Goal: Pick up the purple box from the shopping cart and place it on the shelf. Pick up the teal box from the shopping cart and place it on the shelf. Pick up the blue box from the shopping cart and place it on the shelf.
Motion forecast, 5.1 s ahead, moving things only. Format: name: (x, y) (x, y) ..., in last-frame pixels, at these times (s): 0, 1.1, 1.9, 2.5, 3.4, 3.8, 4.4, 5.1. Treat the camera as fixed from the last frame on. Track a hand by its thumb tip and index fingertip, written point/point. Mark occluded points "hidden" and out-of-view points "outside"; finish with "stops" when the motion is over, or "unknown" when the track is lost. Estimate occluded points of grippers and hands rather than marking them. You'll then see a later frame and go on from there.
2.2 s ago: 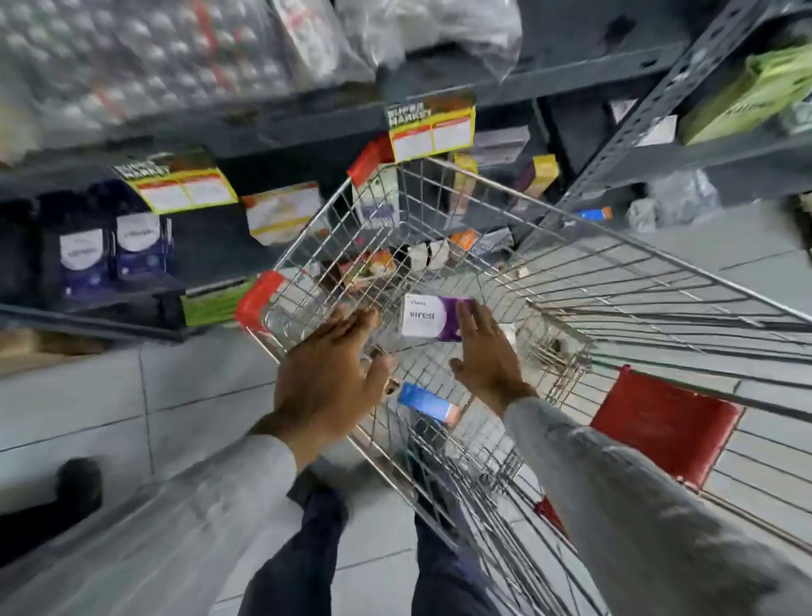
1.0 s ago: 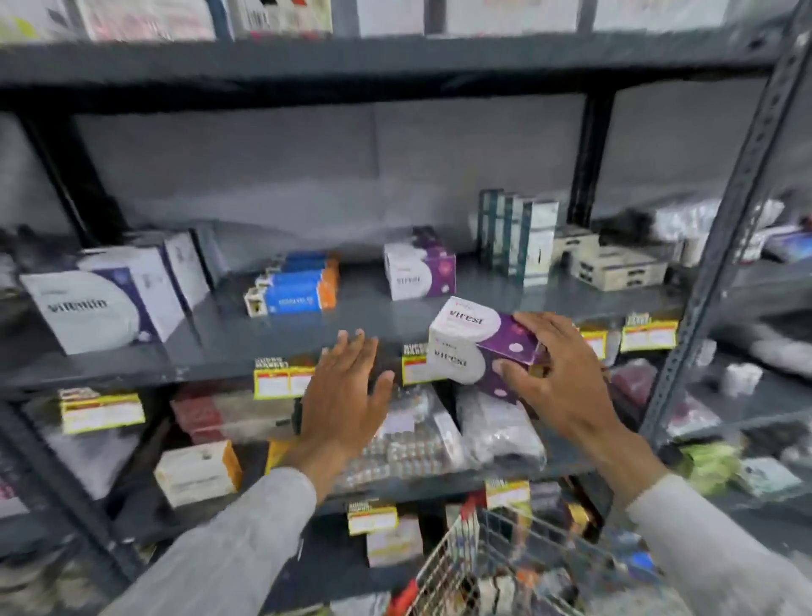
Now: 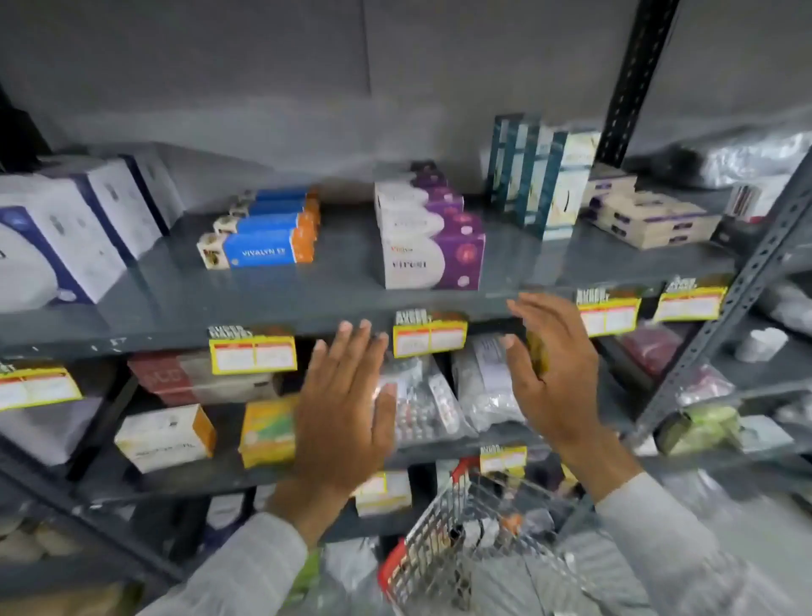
teal and white box: hidden outside (566, 533) (585, 219) (586, 205) stops
blue and orange Vivalyn box: outside outside outside outside outside outside outside (529, 597)
left hand: (389, 382)/(381, 333) outside (473, 547)/(472, 509) (359, 289)/(341, 275) (369, 298)/(349, 256) (472, 539)/(465, 496) outside/(465, 590) (473, 589)/(457, 539)
right hand: (515, 334)/(515, 305) outside (561, 590)/(586, 570) (555, 246)/(594, 225) (589, 278)/(632, 242) (539, 512)/(538, 502) outside outside/(551, 588)

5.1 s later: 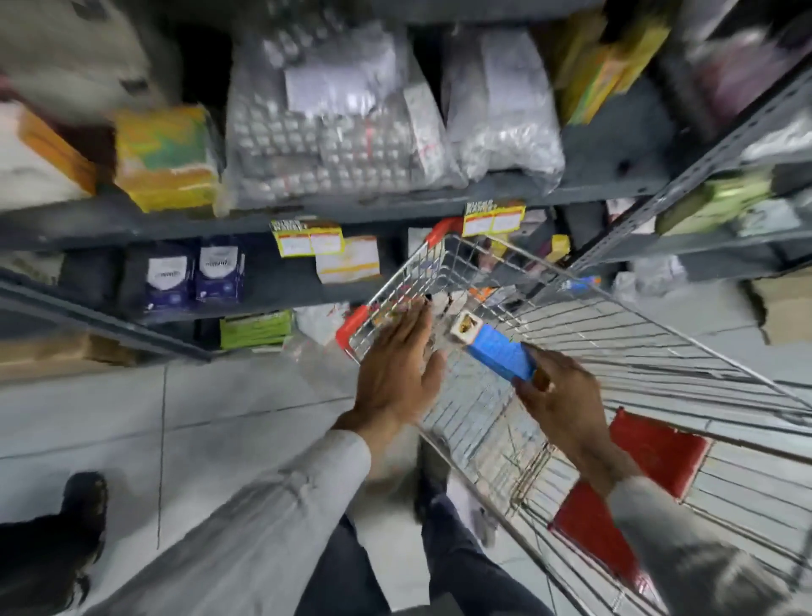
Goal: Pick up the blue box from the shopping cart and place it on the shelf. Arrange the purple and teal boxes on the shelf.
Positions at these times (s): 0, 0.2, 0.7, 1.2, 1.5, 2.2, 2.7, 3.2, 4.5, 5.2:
blue and orange Vivalyn box: (497, 351) (552, 198) hidden outside outside outside outside stops
left hand: (440, 343)/(427, 296) (410, 170)/(384, 74) unknown
right hand: (518, 379)/(524, 343) (582, 256)/(611, 189) unknown

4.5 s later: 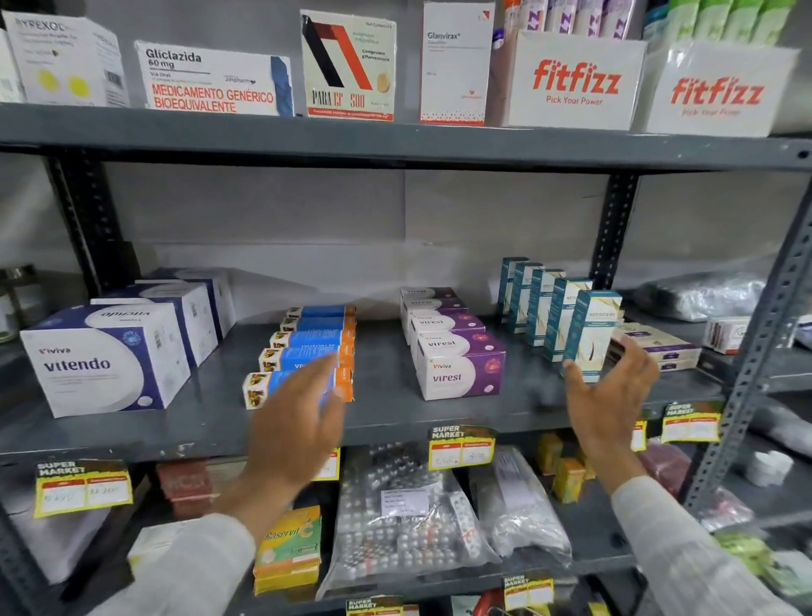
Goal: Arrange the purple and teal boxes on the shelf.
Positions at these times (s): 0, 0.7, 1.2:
left hand: (336, 386)/(336, 354) (421, 412)/(407, 393) (420, 413)/(407, 392)
right hand: (570, 366)/(617, 340) (569, 371)/(600, 355) (573, 376)/(601, 363)

